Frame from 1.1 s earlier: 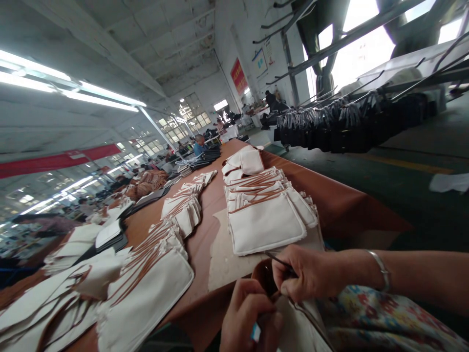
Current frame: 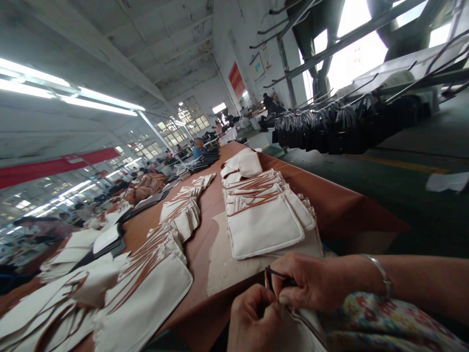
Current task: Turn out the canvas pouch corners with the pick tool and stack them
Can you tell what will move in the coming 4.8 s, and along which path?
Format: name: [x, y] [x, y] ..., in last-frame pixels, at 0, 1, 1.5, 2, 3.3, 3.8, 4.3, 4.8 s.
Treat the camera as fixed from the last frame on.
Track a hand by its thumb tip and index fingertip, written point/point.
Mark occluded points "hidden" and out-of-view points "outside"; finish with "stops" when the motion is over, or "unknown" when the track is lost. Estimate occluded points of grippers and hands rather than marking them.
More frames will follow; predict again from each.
thin dark pick tool: [281, 276] [267, 266] [258, 261] hidden hidden [266, 243] [257, 258] [270, 271]
cream canvas pouch with brown trim: [295, 325] [264, 314] [246, 308] [237, 164] stops
cream canvas pouch with brown trim: [264, 227] [264, 227] [264, 227] [264, 227] hidden [269, 294] [258, 306] [266, 309]
left hand: [276, 301]/[274, 316] [193, 276]/[216, 267] unknown

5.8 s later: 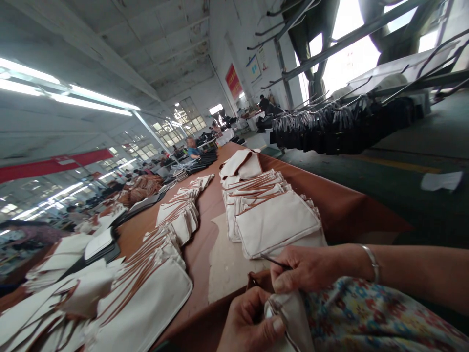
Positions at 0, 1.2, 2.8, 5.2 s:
thin dark pick tool: [277, 262] [270, 262] hidden [277, 252]
cream canvas pouch with brown trim: [287, 321] [290, 328] [289, 338] [279, 271]
left hand: [282, 323]/[279, 319] [281, 305]/[277, 320] [271, 285]/[282, 323] unknown
right hand: [282, 300]/[284, 299] [282, 314]/[279, 304] [298, 308]/[295, 313] [284, 275]/[279, 267]

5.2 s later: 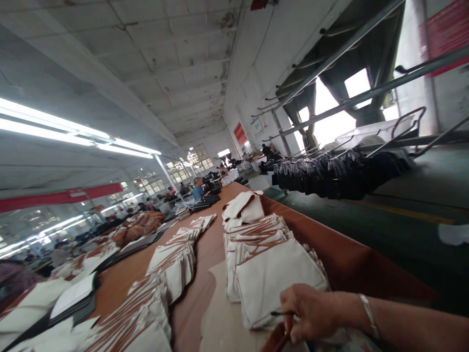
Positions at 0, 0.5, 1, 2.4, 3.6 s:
thin dark pick tool: [283, 314] [289, 328] outside [290, 317] hidden
cream canvas pouch with brown trim: [286, 342] outside outside outside outside
right hand: [292, 349]/[285, 336] outside outside outside outside

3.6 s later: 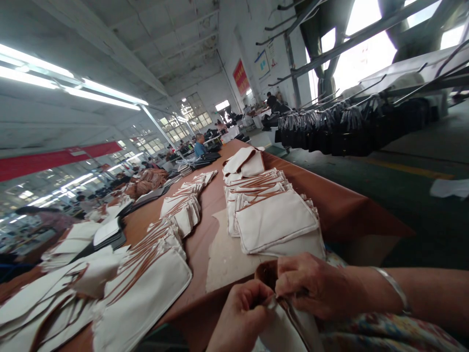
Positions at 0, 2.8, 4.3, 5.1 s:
thin dark pick tool: hidden hidden [266, 240] [254, 252]
cream canvas pouch with brown trim: [286, 325] [238, 160] stops
cream canvas pouch with brown trim: [276, 221] [276, 221] [264, 279] [267, 316]
left hand: [273, 318]/[277, 311] [249, 239]/[251, 231] [250, 288]/[245, 286] [257, 311]/[260, 316]
right hand: [292, 302]/[286, 309] [256, 175]/[257, 176] [269, 271]/[256, 266] [262, 290]/[259, 299]

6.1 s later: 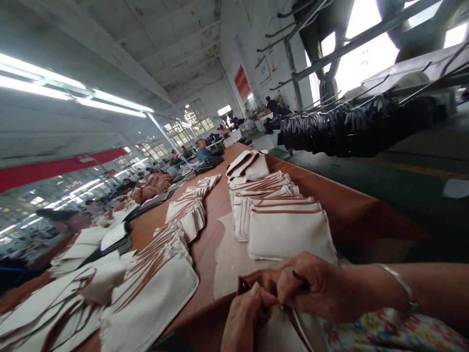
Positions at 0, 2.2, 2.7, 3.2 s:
thin dark pick tool: [300, 279] hidden [269, 243] [283, 253]
cream canvas pouch with brown trim: [287, 329] hidden hidden [302, 312]

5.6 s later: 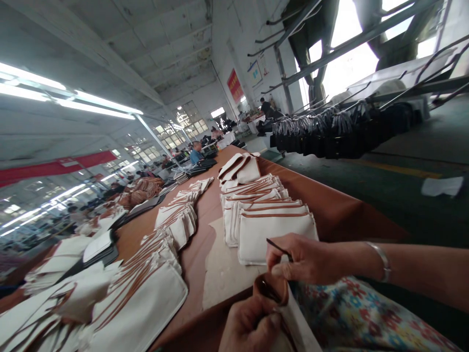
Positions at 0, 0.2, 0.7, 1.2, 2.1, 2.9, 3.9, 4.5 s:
thin dark pick tool: [280, 249] [287, 283] [274, 264] [277, 265] [278, 277] [283, 290] [294, 299] hidden
cream canvas pouch with brown trim: [292, 321] [291, 332] [294, 329] [290, 338] [298, 347] outside outside outside
right hand: [279, 271]/[275, 271] [289, 324]/[282, 312] [275, 300]/[282, 304] [281, 314]/[273, 310] [287, 330]/[281, 323] [296, 336]/[292, 326] [289, 324]/[289, 331] [311, 346]/[298, 341]

